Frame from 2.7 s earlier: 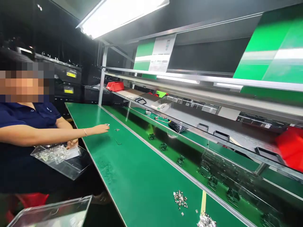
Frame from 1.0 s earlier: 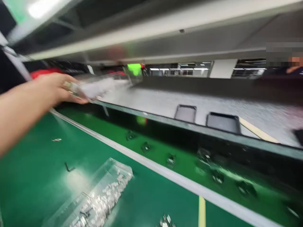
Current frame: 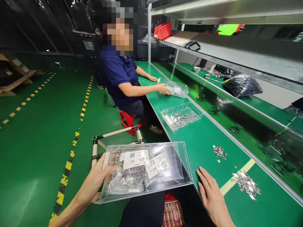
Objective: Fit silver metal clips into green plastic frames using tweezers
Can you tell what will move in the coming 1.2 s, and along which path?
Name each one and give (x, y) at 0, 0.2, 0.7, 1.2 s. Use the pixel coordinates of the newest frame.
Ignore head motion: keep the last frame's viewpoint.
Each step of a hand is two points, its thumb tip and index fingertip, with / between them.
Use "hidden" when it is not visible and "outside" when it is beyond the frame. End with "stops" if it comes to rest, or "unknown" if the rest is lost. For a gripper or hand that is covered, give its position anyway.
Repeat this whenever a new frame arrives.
clear plastic tray with labelled bags: (144, 171) (137, 171) (153, 171) (165, 170)
left hand: (120, 164)/(119, 150) (113, 168)/(113, 154) unknown
right hand: (200, 184)/(198, 171) (199, 185)/(197, 170) (203, 171)/(199, 163) (214, 145)/(214, 140)

